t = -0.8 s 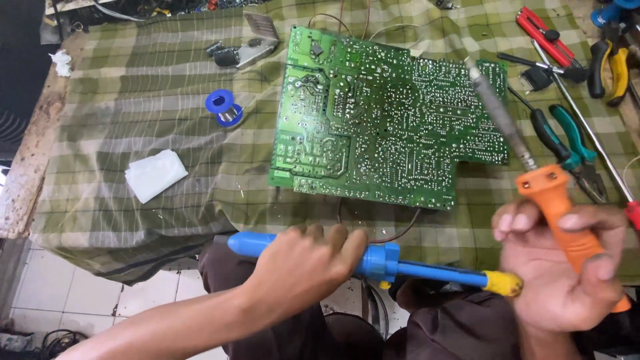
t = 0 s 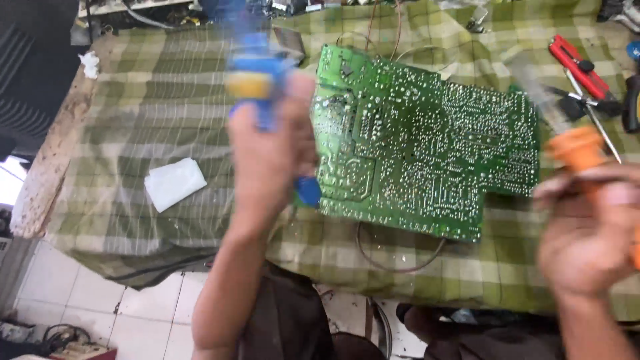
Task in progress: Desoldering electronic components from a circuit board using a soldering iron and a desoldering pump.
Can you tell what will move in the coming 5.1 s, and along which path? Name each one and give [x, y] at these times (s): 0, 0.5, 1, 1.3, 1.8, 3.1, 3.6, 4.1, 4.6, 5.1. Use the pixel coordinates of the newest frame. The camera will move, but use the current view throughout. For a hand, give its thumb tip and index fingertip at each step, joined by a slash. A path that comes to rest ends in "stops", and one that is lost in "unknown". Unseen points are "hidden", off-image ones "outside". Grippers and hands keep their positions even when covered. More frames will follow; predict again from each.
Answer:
blue desoldering pump: [266, 98] [202, 105] [212, 106] [213, 106] [213, 108] [214, 113] [208, 84] [370, 41] [380, 42] [402, 37]
orange soldering iron: [578, 155] [494, 190] [488, 201] [487, 200] [483, 204] [474, 205] [483, 198] [489, 200] [492, 202] [546, 195]
left hand: [309, 92]/[322, 103] [162, 112]/[227, 116] [177, 116]/[240, 118] [179, 118]/[241, 116] [180, 120]/[242, 116] [180, 123]/[242, 120] [172, 101]/[240, 96] [348, 27]/[385, 48] [364, 29]/[393, 55] [443, 25]/[428, 53]
right hand: [605, 192]/[588, 180] [521, 215]/[523, 202] [514, 224]/[516, 214] [511, 222]/[512, 212] [508, 228]/[517, 225] [494, 229]/[498, 226] [506, 218]/[507, 214] [510, 220]/[511, 216] [514, 222]/[512, 217] [570, 224]/[567, 210]

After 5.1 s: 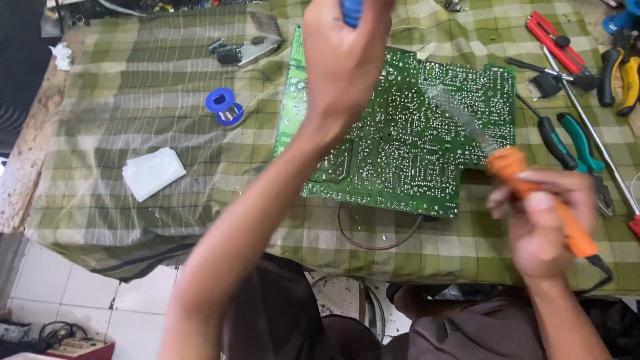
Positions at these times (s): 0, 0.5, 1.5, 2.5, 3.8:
blue desoldering pump: [351, 10] [380, 266] [405, 198] [184, 56] [189, 63]
orange soldering iron: [512, 170] [569, 188] [597, 156] [448, 176] [442, 173]
left hand: outside/[383, 28] [355, 243]/[347, 248] [359, 201]/[354, 198] [145, 56]/[220, 74] [149, 62]/[222, 79]
right hand: [533, 196]/[532, 183] [633, 261]/[591, 221] [615, 217]/[581, 197] [467, 198]/[473, 190] [461, 196]/[470, 190]

